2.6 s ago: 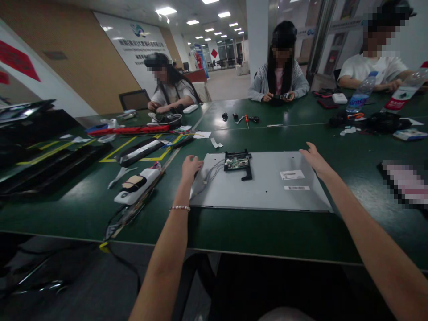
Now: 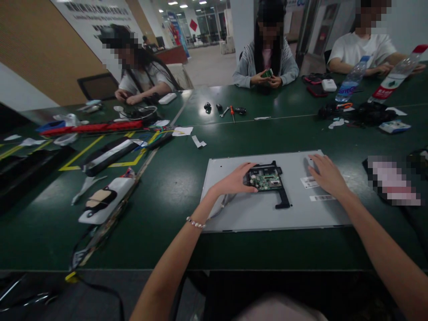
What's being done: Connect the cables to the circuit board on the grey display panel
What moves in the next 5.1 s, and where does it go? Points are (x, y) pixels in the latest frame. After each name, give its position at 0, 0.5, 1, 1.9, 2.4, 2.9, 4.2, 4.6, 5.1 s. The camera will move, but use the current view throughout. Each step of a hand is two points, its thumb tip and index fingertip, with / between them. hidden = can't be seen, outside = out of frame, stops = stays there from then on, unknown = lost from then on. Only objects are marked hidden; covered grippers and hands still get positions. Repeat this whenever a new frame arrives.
circuit board in black bracket: (265, 179) (270, 184) (271, 187) (269, 187) (269, 187) (269, 187) (264, 201) (264, 204) (270, 206)
long white tape strip: (196, 141) (196, 141) (196, 141) (196, 141) (197, 140) hidden (227, 179) stops
short white tape strip: (203, 144) (203, 144) (203, 144) (202, 144) (203, 144) (223, 163) hidden hidden (279, 179)
left hand: (256, 192)/(258, 164) (261, 198)/(260, 166) (261, 202)/(260, 169) (206, 147)/(204, 145) (203, 146)/(204, 146) (224, 164)/(226, 166) (252, 191)/(253, 189) (251, 190)/(254, 184) (263, 205)/(266, 189)
right hand: (311, 168)/(308, 155) (311, 169)/(307, 157) (310, 173)/(307, 161) (307, 174)/(305, 164) (307, 174)/(304, 163) (308, 174)/(306, 164) (258, 191)/(250, 185) (259, 187)/(252, 182) (282, 169)/(277, 168)

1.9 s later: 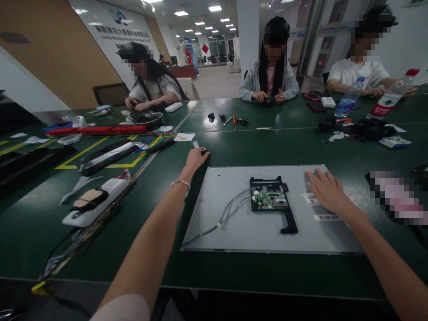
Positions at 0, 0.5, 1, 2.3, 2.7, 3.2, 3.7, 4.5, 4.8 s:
circuit board in black bracket: (269, 197) (269, 197) (269, 197) (264, 208) (263, 211) (269, 213) (270, 213) (271, 226) (271, 226)
long white tape strip: (196, 144) (199, 145) hidden (226, 185) (226, 185) (226, 185) (226, 185) (229, 183) (230, 187)
short white tape strip: (203, 149) (204, 149) (222, 168) hidden hidden (279, 186) (274, 188) (273, 193) (273, 193)
left hand: (207, 153)/(205, 150) (204, 151)/(206, 152) (224, 169)/(225, 172) (251, 199)/(252, 197) (250, 197)/(253, 192) (262, 215)/(266, 197) (261, 215)/(267, 199) (229, 185)/(231, 172) (222, 180)/(227, 174)
right hand: (310, 184)/(307, 174) (309, 185)/(307, 174) (311, 184)/(308, 174) (258, 199)/(250, 192) (259, 195)/(251, 189) (283, 177)/(278, 176) (278, 181)/(273, 182) stops

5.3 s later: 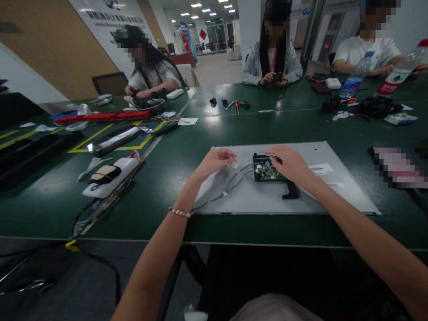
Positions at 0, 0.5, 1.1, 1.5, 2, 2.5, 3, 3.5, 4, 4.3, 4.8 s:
grey display panel: (278, 179) (278, 179) (278, 179) (278, 179) (278, 179) (278, 179) (278, 179) (275, 180) (253, 174) (232, 168) (212, 164)
long white tape strip: (233, 167) (240, 177) (239, 178) (239, 180) (240, 183) (240, 183) (174, 163) stops
left hand: (233, 161)/(236, 158) (236, 168)/(239, 164) (237, 170)/(240, 166) (235, 173)/(241, 168) (238, 177)/(239, 174) (241, 185)/(239, 174) (242, 186)/(240, 178) (238, 205)/(238, 198) (234, 207)/(237, 203) (234, 208)/(238, 204) (234, 209)/(240, 207)
right hand: (272, 158)/(263, 155) (256, 180)/(245, 175) (250, 185)/(246, 188) (248, 188)/(244, 190) (248, 191)/(242, 194) (262, 190)/(256, 192) (344, 201)/(337, 181) (343, 208)/(334, 188) (299, 209)/(299, 183) (273, 199)/(273, 175) (246, 187)/(249, 170)

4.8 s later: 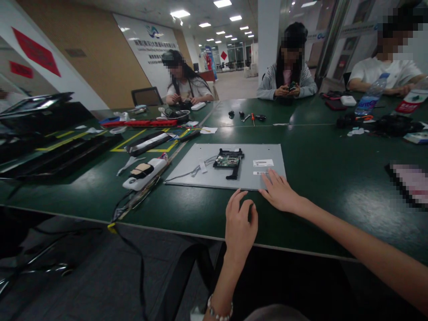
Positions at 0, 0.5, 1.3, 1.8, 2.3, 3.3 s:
circuit board in black bracket: (228, 160) (228, 160) (220, 149) stops
long white tape strip: (203, 167) (203, 167) (203, 167) (203, 167) (203, 157) hidden
short white tape strip: (236, 150) (236, 150) hidden hidden hidden (222, 138)
left hand: (251, 207)/(256, 205) (246, 194)/(251, 187) (234, 158)/(229, 147) (208, 162)/(205, 159) (198, 158)/(198, 159) (217, 139)/(223, 136)
right hand: (261, 190)/(264, 175) (255, 190)/(253, 172) stops

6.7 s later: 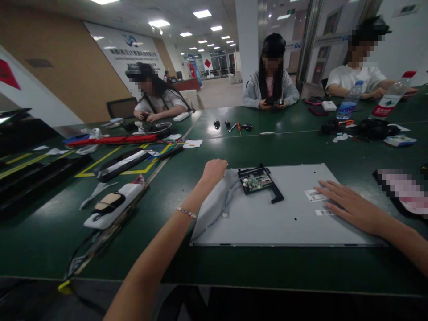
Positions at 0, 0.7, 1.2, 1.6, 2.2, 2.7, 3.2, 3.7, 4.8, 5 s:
circuit board in black bracket: (256, 181) (259, 180) (267, 187) (271, 190) (271, 190) (271, 190) (276, 194) (277, 198) (273, 197) (272, 197)
short white tape strip: (216, 158) (224, 167) (232, 175) hidden hidden hidden hidden hidden hidden hidden
left hand: (222, 166)/(224, 169) (251, 183)/(242, 161) (262, 198)/(255, 166) (246, 180)/(244, 162) (240, 185)/(244, 175) (241, 185)/(246, 176) (244, 189)/(247, 178) (245, 193)/(246, 180) (231, 178)/(236, 171) (230, 180)/(234, 173)
right hand: (329, 207)/(318, 188) (325, 205)/(314, 190) (307, 200)/(297, 184) unknown

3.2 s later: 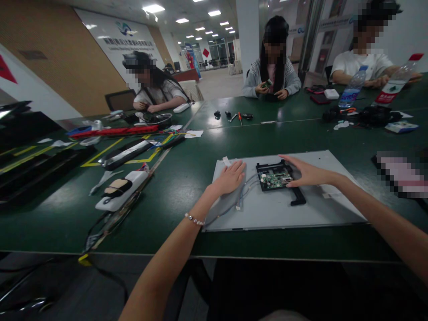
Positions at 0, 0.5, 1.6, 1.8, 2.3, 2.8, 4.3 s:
left hand: (243, 174)/(246, 165) (245, 178)/(245, 166) (231, 164)/(235, 157) (231, 166)/(233, 159) (230, 166)/(232, 166) (237, 162)/(239, 164) (261, 193)/(262, 164)
right hand: (289, 185)/(281, 156) (288, 189)/(283, 159) (282, 189)/(280, 159) (281, 188)/(279, 159) (280, 188)/(278, 160) (279, 181)/(274, 158) (278, 166)/(273, 167)

